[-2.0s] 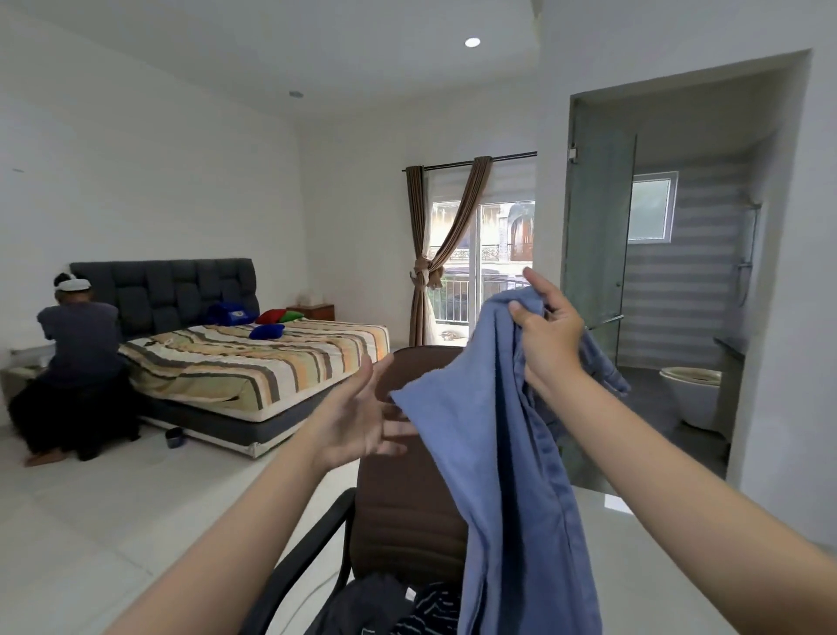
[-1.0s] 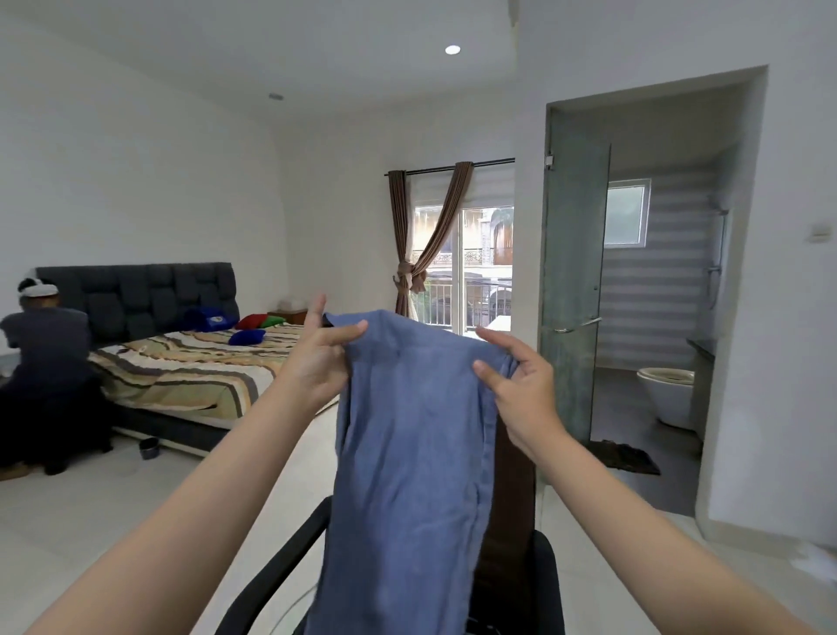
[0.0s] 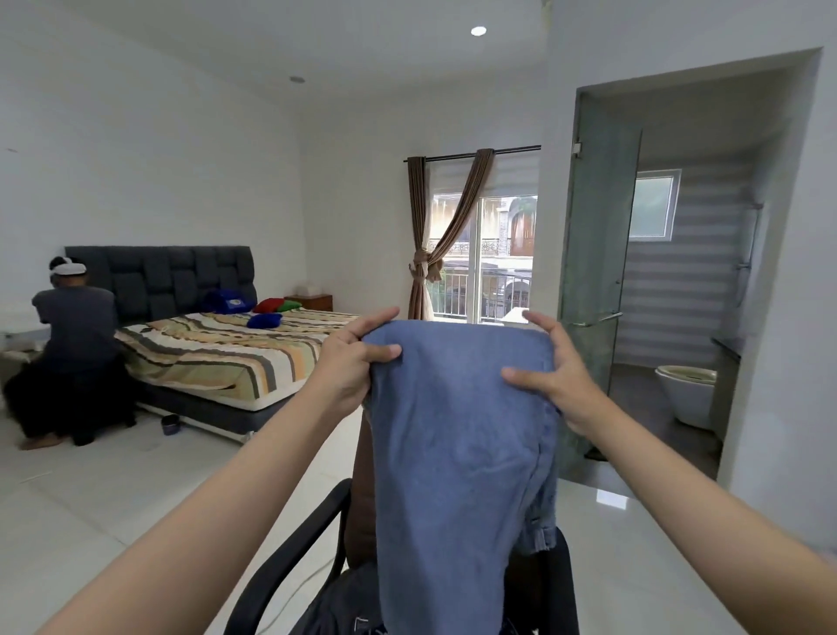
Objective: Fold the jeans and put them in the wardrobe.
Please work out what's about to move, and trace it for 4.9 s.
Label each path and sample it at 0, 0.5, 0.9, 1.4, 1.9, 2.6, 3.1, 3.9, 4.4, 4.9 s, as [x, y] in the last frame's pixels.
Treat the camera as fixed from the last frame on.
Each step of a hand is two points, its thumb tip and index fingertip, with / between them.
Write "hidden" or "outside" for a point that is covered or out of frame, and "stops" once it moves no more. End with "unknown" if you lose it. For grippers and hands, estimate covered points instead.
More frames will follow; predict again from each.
blue jeans: [458, 452] [456, 466] [496, 447] [480, 471] [494, 454] [482, 458] [484, 467] [487, 457] [496, 437] [490, 430]
left hand: [402, 357]/[401, 310] [385, 361]/[397, 329] [411, 374]/[417, 334] [440, 297]/[446, 298] [432, 332]/[429, 285] [421, 312]/[424, 275] [441, 323]/[440, 300] [414, 314]/[412, 289] [396, 338]/[390, 300] [386, 318]/[382, 305]
right hand: [500, 379]/[515, 322] [498, 382]/[505, 332] [513, 330]/[530, 296] [563, 325]/[574, 309] [552, 317]/[568, 278] [553, 316]/[558, 290] [558, 316]/[577, 306] [553, 323]/[562, 305] [545, 288]/[556, 273] [540, 278]/[553, 257]

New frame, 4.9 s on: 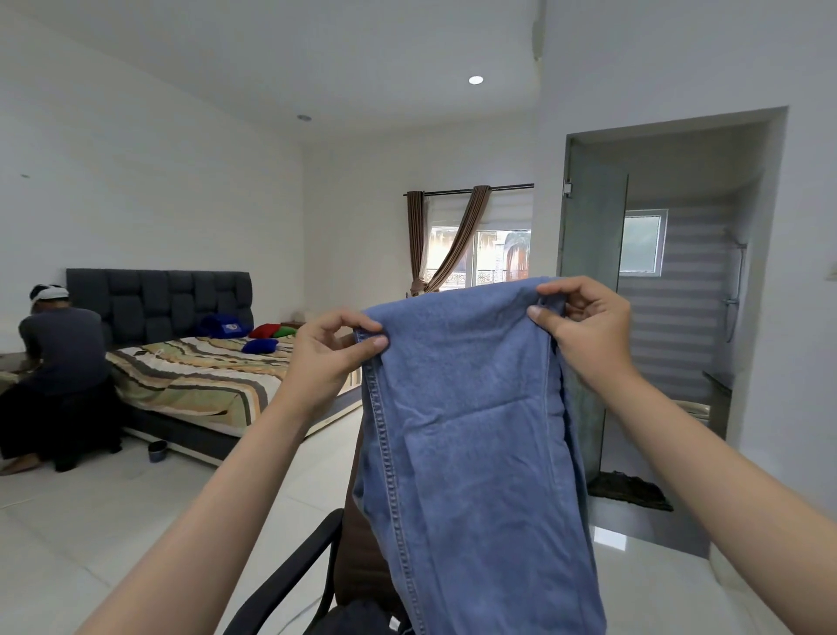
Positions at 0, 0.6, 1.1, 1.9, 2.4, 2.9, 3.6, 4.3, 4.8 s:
blue jeans: [481, 452] [478, 439] [501, 438] [477, 433] [456, 422] [469, 450] [478, 496] [433, 498] [434, 511]
left hand: [387, 344]/[383, 332] [359, 372]/[363, 343] [431, 400]/[405, 397] [478, 337]/[473, 285] [432, 294]/[427, 242] [380, 291]/[375, 264] [385, 449]/[403, 389] [383, 394]/[357, 335] [360, 410]/[350, 356]
right hand: [529, 310]/[540, 291] [500, 285]/[508, 259] [518, 278]/[528, 248] [600, 326]/[632, 291] [519, 429]/[570, 367] [518, 350]/[510, 331] [525, 376]/[513, 359] [503, 433]/[517, 372] [493, 436]/[512, 394]

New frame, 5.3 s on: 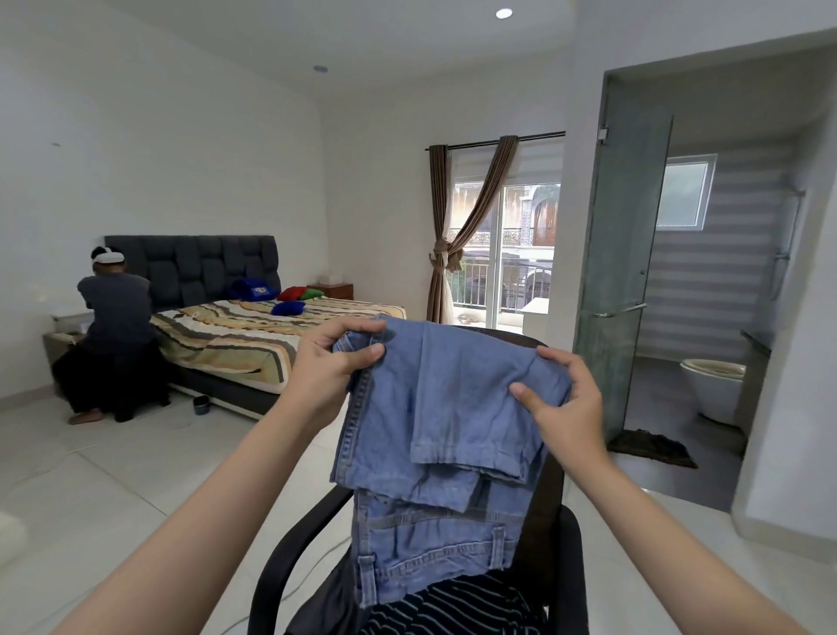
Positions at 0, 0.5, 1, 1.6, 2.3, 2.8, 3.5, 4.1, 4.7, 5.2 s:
blue jeans: [442, 452] [381, 487] [348, 513] [226, 575] outside outside outside outside hidden hidden
left hand: [384, 350]/[384, 330] [371, 372]/[365, 348] [265, 415]/[274, 384] [113, 488]/[145, 481] outside outside outside unknown
right hand: [511, 386]/[535, 353] [451, 454]/[468, 349] [380, 442]/[356, 403] [216, 520]/[177, 508] [47, 633]/[56, 631] outside outside outside unknown

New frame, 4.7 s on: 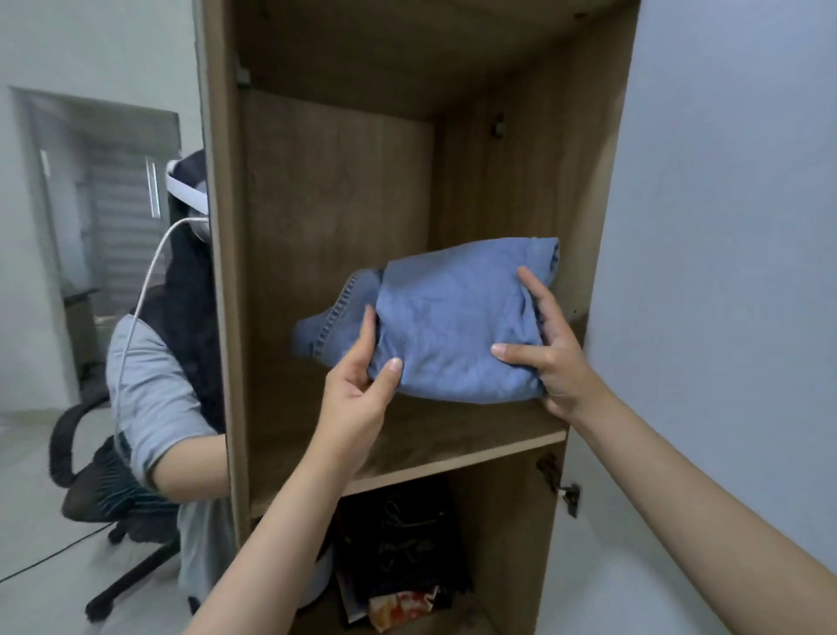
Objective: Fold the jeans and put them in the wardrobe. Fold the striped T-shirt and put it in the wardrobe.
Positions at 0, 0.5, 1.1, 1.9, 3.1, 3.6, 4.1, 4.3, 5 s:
blue jeans: [445, 321] [375, 308] [373, 338] [366, 345] [380, 344] [377, 352] [375, 344] [384, 356] [384, 356]
left hand: [406, 361]/[377, 306] [354, 320]/[330, 291] [361, 320]/[352, 307] [338, 354]/[331, 331] [349, 342]/[337, 311] [371, 357]/[358, 338] [370, 353]/[355, 360] [388, 375]/[368, 360] outside
right hand: [486, 352]/[508, 274] [403, 319]/[411, 273] [395, 322]/[404, 308] [374, 355]/[381, 326] [397, 359]/[403, 330] [385, 354]/[386, 337] [396, 349]/[404, 348] [406, 362]/[414, 357] outside

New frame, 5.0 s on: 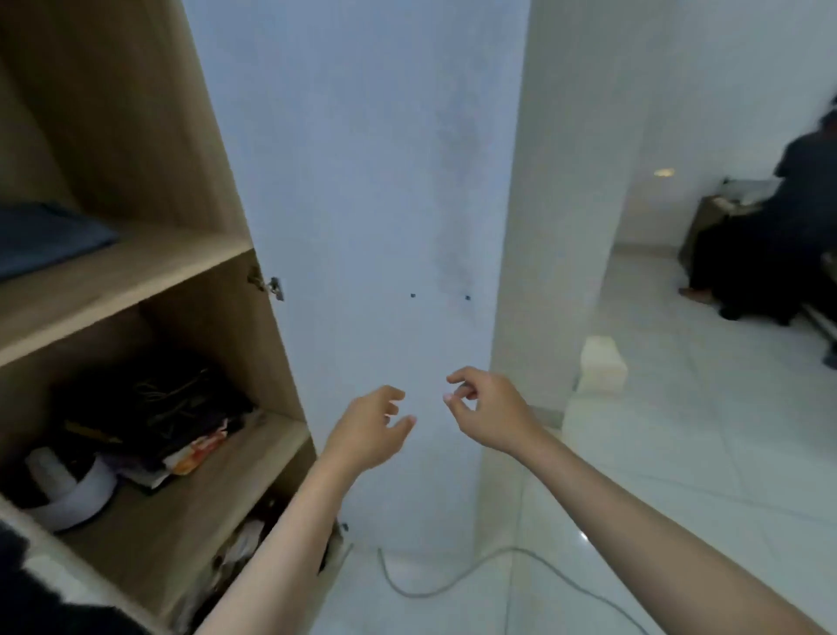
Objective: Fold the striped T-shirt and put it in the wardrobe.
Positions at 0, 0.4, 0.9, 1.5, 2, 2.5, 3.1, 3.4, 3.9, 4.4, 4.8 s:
left hand: [417, 415]/[404, 394] outside unknown
right hand: [445, 396]/[447, 383] outside unknown

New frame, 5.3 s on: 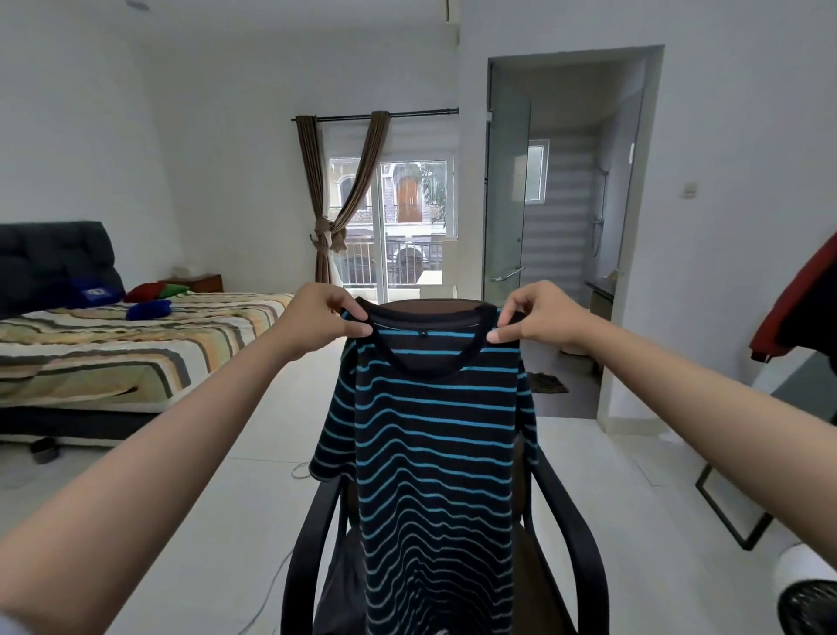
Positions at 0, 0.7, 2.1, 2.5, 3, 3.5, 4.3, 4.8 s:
black T-shirt with blue stripes: [432, 465] [429, 475] [435, 489] [441, 489] [419, 487] [408, 450] [447, 371] [441, 501]
left hand: [370, 332]/[363, 321] [361, 335]/[370, 320] [380, 352]/[397, 342] [382, 349]/[389, 340] [373, 349]/[387, 341] [378, 327]/[390, 321] [411, 316]/[422, 310] [399, 463]/[412, 456]
right hand: [485, 339]/[501, 333] [490, 331]/[496, 319] [499, 349]/[501, 339] [489, 344]/[484, 333] [476, 347]/[468, 337] [463, 328]/[451, 321] [471, 313]/[464, 306] [481, 457]/[472, 451]

